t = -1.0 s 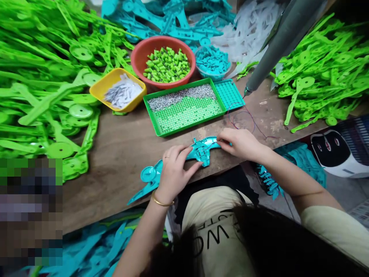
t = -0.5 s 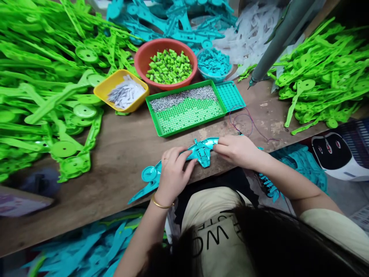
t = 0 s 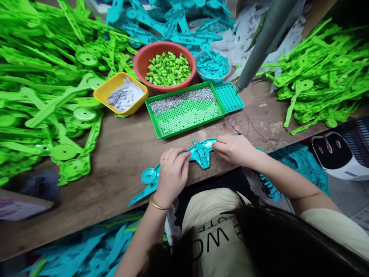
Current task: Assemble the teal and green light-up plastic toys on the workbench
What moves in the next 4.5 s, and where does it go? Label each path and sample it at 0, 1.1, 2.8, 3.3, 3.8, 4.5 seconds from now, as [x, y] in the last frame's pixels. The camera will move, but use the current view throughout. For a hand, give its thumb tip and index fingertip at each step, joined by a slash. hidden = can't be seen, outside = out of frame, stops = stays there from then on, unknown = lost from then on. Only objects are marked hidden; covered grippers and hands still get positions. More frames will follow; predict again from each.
teal bow-shaped toy body: [200, 152] [197, 153] [198, 154] [198, 154] [202, 154] [216, 136]
thin red and black wire: [238, 125] [234, 129] [198, 144] [178, 154] [195, 147] [208, 130]
left hand: [188, 160]/[192, 156] [179, 155]/[177, 158] [149, 149]/[149, 153] unknown
right hand: [215, 150]/[217, 151] [210, 157]/[208, 157] [297, 93]/[296, 96] [231, 156]/[234, 152] [231, 134]/[221, 131] [267, 107]/[267, 96]

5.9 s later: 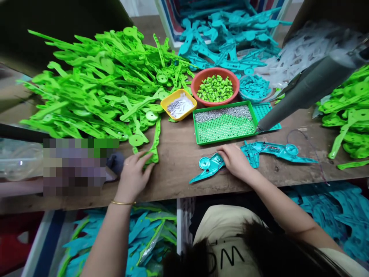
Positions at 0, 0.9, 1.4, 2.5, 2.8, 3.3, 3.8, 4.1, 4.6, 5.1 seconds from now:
thin red and black wire: [254, 145] [213, 152] [211, 152] [218, 152] [218, 152] [198, 161] [187, 166] [185, 168] [189, 168] [188, 166]
green toy limb shell with round hub: hidden [132, 135] [130, 107] [190, 161] [188, 166] [192, 169] [192, 169] [187, 167] stops
green toy limb cover: [156, 141] [146, 138] stops
left hand: [153, 163]/[153, 154] [131, 141]/[128, 136] [113, 132]/[106, 128] [214, 176]/[214, 162] [214, 175]/[211, 162] [187, 165]/[187, 161] [173, 166]/[175, 166] [176, 165]/[178, 166] [179, 164]/[180, 166] [180, 173]/[181, 161]
right hand: [219, 152]/[215, 152] [219, 153]/[215, 152] [220, 153]/[215, 151] [224, 155]/[223, 155] [224, 155]/[223, 154] [207, 161]/[210, 162] [197, 166]/[198, 165] [191, 170]/[192, 170] [192, 178]/[193, 176] [192, 178]/[193, 176]

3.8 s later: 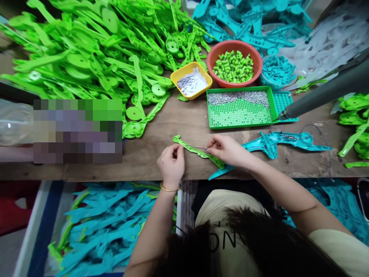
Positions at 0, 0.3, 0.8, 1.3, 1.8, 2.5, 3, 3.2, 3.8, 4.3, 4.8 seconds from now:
thin red and black wire: [196, 148] [194, 150] [197, 151] [196, 149] [202, 152] [198, 152] [202, 153] [202, 153] [200, 152] stops
green toy limb shell with round hub: [197, 152] [194, 150] [196, 150] [196, 150] [200, 151] [197, 151] [202, 154] [202, 154] [201, 152] [203, 154] [204, 155]
left hand: [182, 147]/[182, 148] [184, 146]/[185, 148] [187, 146]/[187, 148] [188, 155]/[189, 144] [197, 155]/[201, 146] [196, 155]/[202, 146] [198, 155]/[202, 149] [195, 154]/[201, 149] [196, 150]/[198, 149] [196, 150]/[198, 150] [195, 155]/[200, 148]
right hand: [208, 149]/[208, 149] [202, 153]/[202, 153] [202, 161]/[201, 159] [202, 161]/[200, 159] [205, 153]/[204, 154] [201, 152]/[199, 155] [205, 152]/[207, 155] [205, 151]/[208, 153] [206, 153]/[207, 155] [207, 151]/[206, 152] [199, 150]/[202, 152]

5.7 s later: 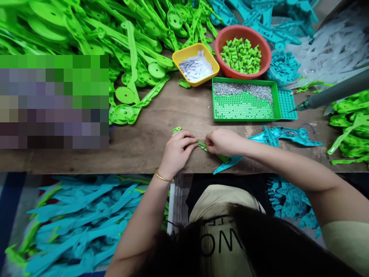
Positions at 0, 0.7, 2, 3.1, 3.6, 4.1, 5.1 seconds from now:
thin red and black wire: [202, 144] [202, 144] [206, 147] [218, 148] [222, 146] [223, 149] [237, 139]
left hand: [197, 142]/[199, 142] [197, 142]/[200, 143] [197, 142]/[199, 141] [211, 159]/[218, 152] [218, 158]/[225, 152] [218, 157]/[224, 152] [246, 160]/[243, 144]
right hand: [210, 147]/[210, 148] [209, 145]/[209, 146] [217, 161]/[214, 157] [229, 146]/[231, 145] [229, 146]/[230, 146] [236, 148]/[235, 149] [239, 145]/[236, 145]

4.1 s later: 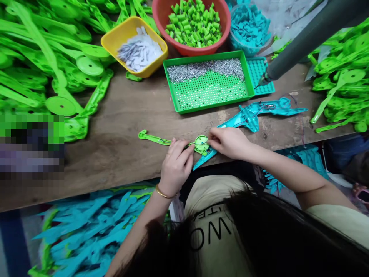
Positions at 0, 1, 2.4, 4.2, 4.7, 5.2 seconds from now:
thin red and black wire: [198, 143] [211, 130] [218, 131] [200, 138] stops
green toy limb shell with round hub: [173, 143] [176, 140] [175, 139] [179, 137] stops
left hand: [191, 154]/[197, 148] [221, 151]/[215, 135] [220, 149]/[215, 135] [155, 142]/[148, 128] [150, 150]/[147, 139] [145, 137]/[143, 129]
right hand: [210, 140]/[211, 141] [213, 136]/[212, 136] [222, 126]/[222, 126] [322, 39]/[315, 51] unknown

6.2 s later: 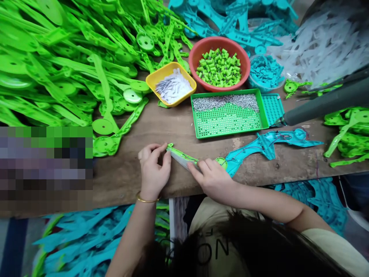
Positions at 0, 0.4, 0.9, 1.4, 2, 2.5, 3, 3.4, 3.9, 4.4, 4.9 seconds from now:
green toy limb shell with round hub: [190, 158] [192, 161] [195, 161] [195, 161] [202, 166] [197, 164] [196, 165] [197, 165] [196, 167] [192, 168] [184, 169]
translucent white plastic blade: [184, 161] [191, 166] [195, 166] [194, 168] [203, 173] [198, 171] [196, 170] [196, 170] [196, 172] [198, 175] [194, 177]
green toy limb cover: [126, 127] [126, 127] [126, 127] [128, 126] [144, 140] [196, 151] [197, 162] [198, 163] [198, 164] [193, 165] [184, 165]
left hand: [168, 152]/[167, 146] [172, 153]/[168, 147] [173, 152]/[168, 147] [130, 142]/[118, 137] [175, 166]/[171, 155] [180, 159]/[178, 153] [166, 149]/[165, 147] [173, 149]/[169, 149] [172, 152]/[168, 150] [190, 164]/[178, 158] [191, 168]/[176, 160]
right hand: [198, 175]/[190, 165] [206, 177]/[204, 163] [214, 175]/[212, 162] [214, 176]/[215, 168] [207, 183]/[204, 161] [217, 173]/[212, 155] [218, 179]/[212, 163] [217, 179]/[211, 164] [217, 181]/[213, 164] [212, 190]/[212, 162] [198, 181]/[210, 170]

